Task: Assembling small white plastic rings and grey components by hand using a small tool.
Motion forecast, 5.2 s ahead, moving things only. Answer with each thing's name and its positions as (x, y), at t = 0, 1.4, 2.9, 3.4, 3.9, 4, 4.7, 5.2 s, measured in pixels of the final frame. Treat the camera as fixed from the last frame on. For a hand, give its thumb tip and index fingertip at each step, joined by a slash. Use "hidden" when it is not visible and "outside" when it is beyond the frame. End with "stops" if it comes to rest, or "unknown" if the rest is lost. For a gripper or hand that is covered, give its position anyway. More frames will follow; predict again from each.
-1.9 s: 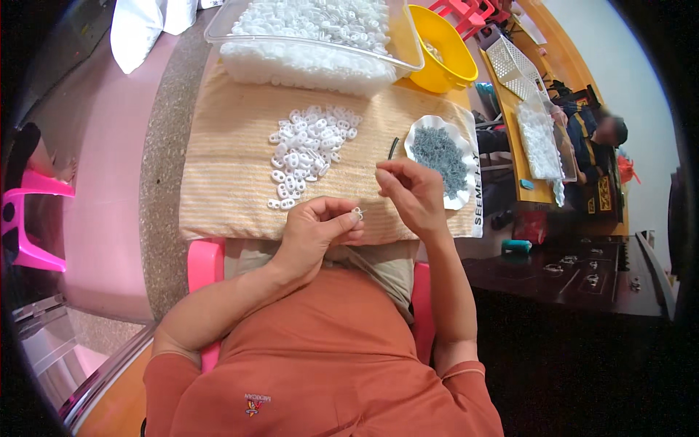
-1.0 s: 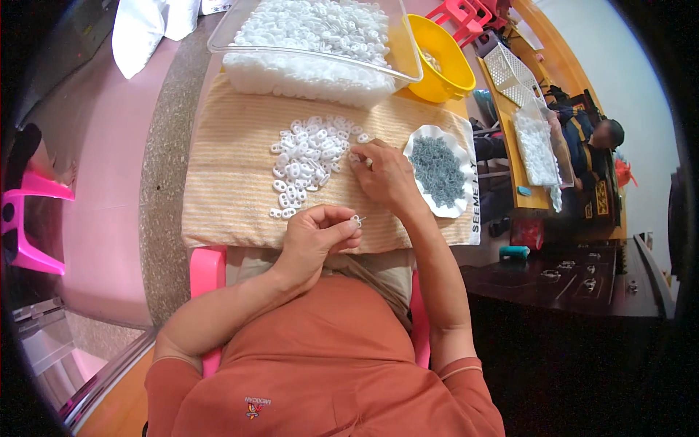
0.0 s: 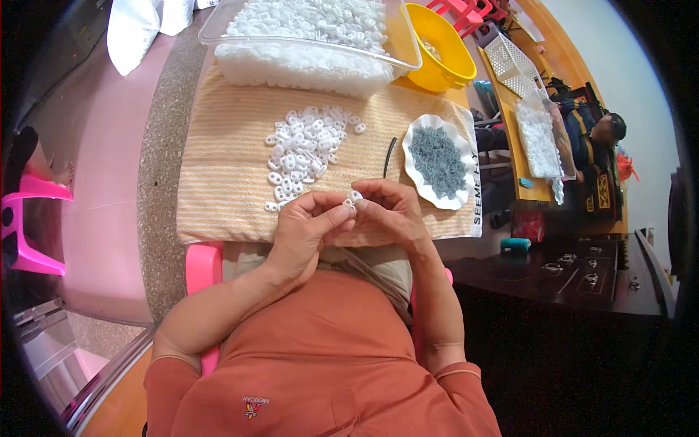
right hand: (360, 203)/(353, 186) (356, 212)/(349, 204) (361, 205)/(352, 189) (364, 207)/(355, 190) (367, 207)/(358, 192) (366, 208)/(358, 192) (364, 212)/(355, 196) (362, 215)/(352, 199)

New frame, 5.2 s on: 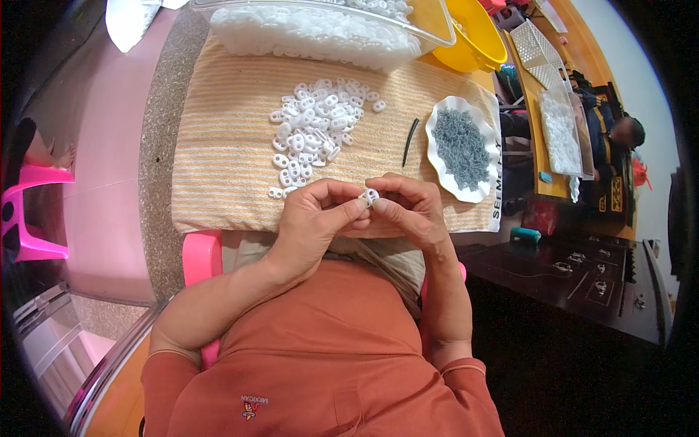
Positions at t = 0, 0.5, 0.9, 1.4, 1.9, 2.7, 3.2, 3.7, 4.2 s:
white oval two-hole plastic shell: (371, 197) (373, 198) (378, 201) (378, 208) (374, 215) (373, 222) (382, 207) (500, 52) hidden
left hand: (360, 201)/(361, 193) (360, 201)/(361, 195) (365, 204)/(367, 196) (368, 209)/(366, 201) (367, 217)/(360, 213) (369, 225)/(360, 225) (368, 206)/(365, 206) (368, 205)/(367, 206) (368, 207)/(371, 207)
right hand: (377, 205)/(367, 186) (378, 208)/(369, 187) (385, 212)/(374, 190) (386, 216)/(372, 196) (378, 226)/(370, 205) (374, 235)/(370, 214) (380, 211)/(377, 201) (503, 60)/(502, 53) (386, 110)/(387, 97)

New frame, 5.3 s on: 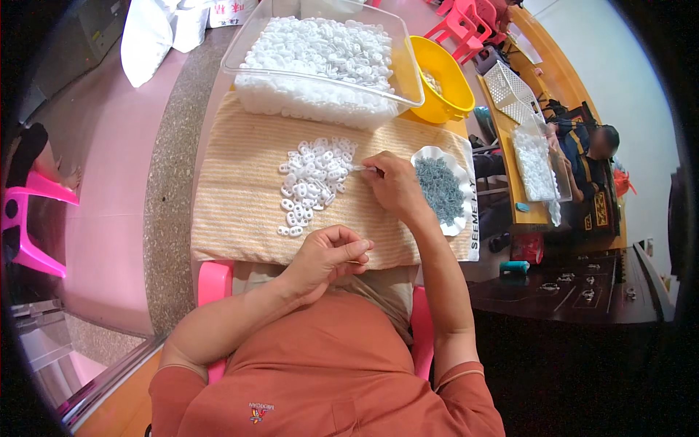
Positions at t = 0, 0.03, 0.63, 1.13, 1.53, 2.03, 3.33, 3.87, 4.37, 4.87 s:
left hand: (362, 242)/(364, 243) (362, 242)/(364, 243) (362, 243)/(363, 244) (363, 243)/(364, 245) (363, 244)/(364, 246) (363, 245)/(365, 246) (351, 233)/(355, 236) stops
right hand: (369, 171)/(368, 161) (370, 171)/(368, 161) (367, 177)/(365, 165) (352, 176)/(352, 165) (355, 175)/(354, 169) (362, 175)/(360, 169) (416, 230)/(423, 217) (422, 225)/(429, 211) (420, 222)/(425, 218) (424, 222)/(427, 218)

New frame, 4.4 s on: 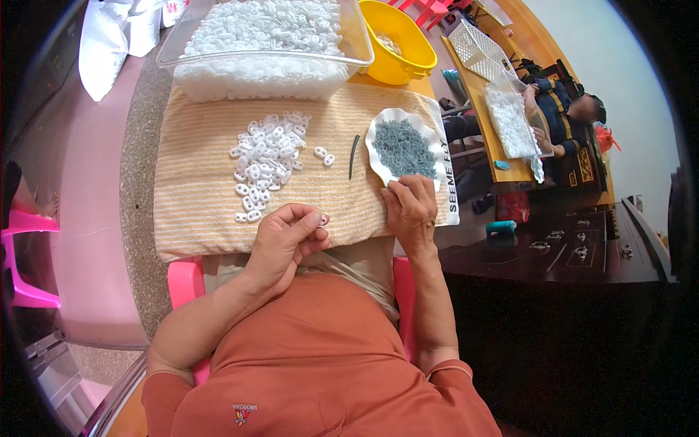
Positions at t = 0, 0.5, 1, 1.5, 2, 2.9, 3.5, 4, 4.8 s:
tiny grey metal spring: hidden hidden hidden (386, 189) (367, 199) (331, 219) stops
right hand: (389, 190)/(394, 185) (394, 189)/(397, 185) (402, 184)/(406, 177) (388, 192)/(392, 189) (337, 219)/(340, 220) (338, 219)/(334, 217) (338, 219)/(335, 216) (335, 222)/(333, 219) (334, 221)/(331, 221)

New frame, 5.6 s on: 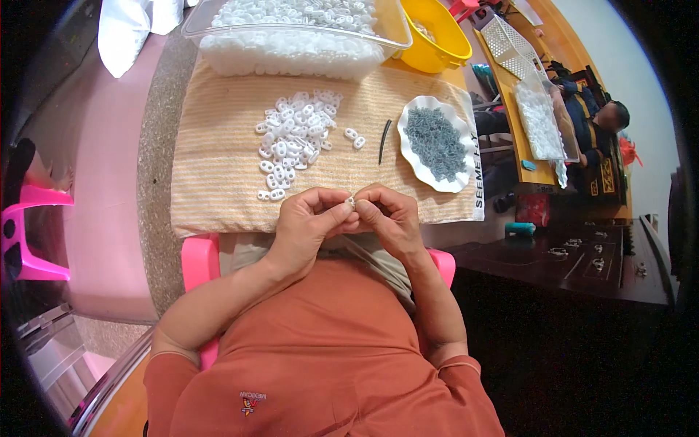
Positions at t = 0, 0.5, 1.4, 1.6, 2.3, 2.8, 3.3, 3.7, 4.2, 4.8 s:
white oval two-hole plastic shell: (359, 142) (359, 142) (359, 148) (358, 152) hidden hidden hidden (364, 171) (361, 180) (358, 186)
right hand: (360, 203)/(355, 204) (372, 182)/(369, 176) (361, 154)/(365, 146) (365, 160)/(363, 149) (364, 164)/(362, 153) (374, 172)/(369, 161) (369, 174)/(364, 163) (370, 178)/(369, 162) (365, 190)/(358, 171) (364, 197)/(354, 178)

